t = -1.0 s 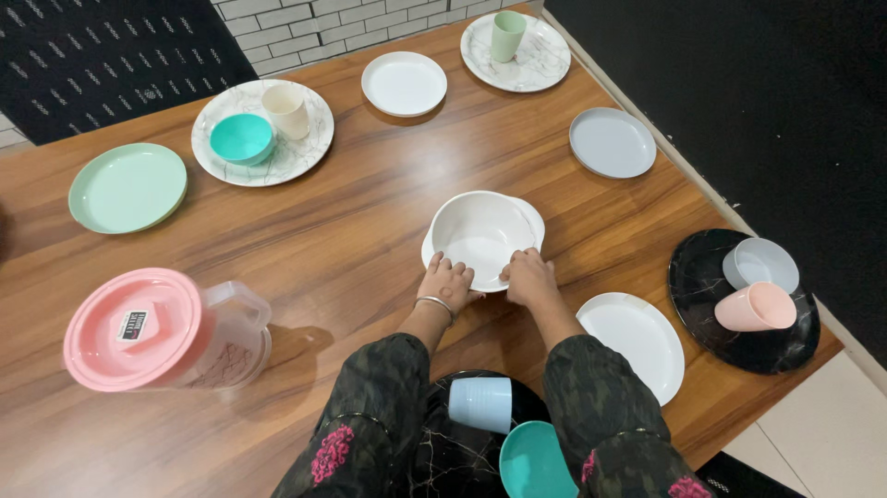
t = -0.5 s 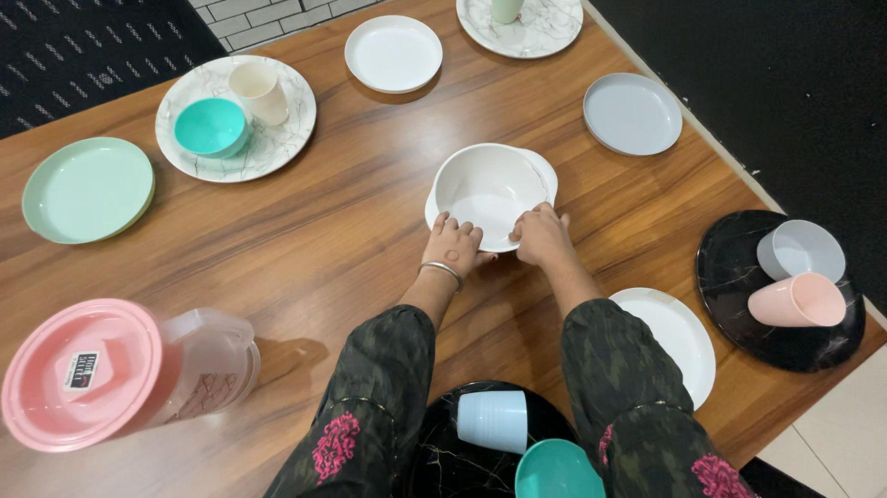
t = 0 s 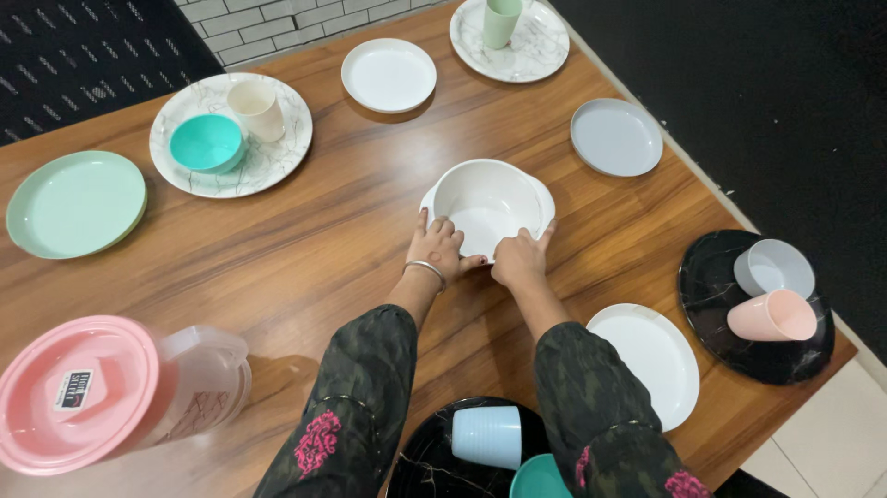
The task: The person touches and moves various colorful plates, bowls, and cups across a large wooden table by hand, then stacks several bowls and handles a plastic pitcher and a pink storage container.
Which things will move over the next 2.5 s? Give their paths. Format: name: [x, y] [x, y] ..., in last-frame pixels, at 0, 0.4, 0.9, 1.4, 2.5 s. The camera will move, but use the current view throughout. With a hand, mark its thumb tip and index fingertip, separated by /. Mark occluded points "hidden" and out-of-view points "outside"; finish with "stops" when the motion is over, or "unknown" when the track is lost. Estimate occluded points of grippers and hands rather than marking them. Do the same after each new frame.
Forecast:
white serving bowl with handles: [488, 210] [475, 233] [481, 253] [507, 248] [507, 248]
left hand: [485, 259]/[454, 239] [458, 288]/[456, 272] [449, 296]/[442, 264] [391, 392]/[382, 368] outside
right hand: [501, 264]/[500, 264] [471, 302]/[469, 283] [455, 308]/[455, 298] [400, 410]/[397, 374] outside/[198, 486]

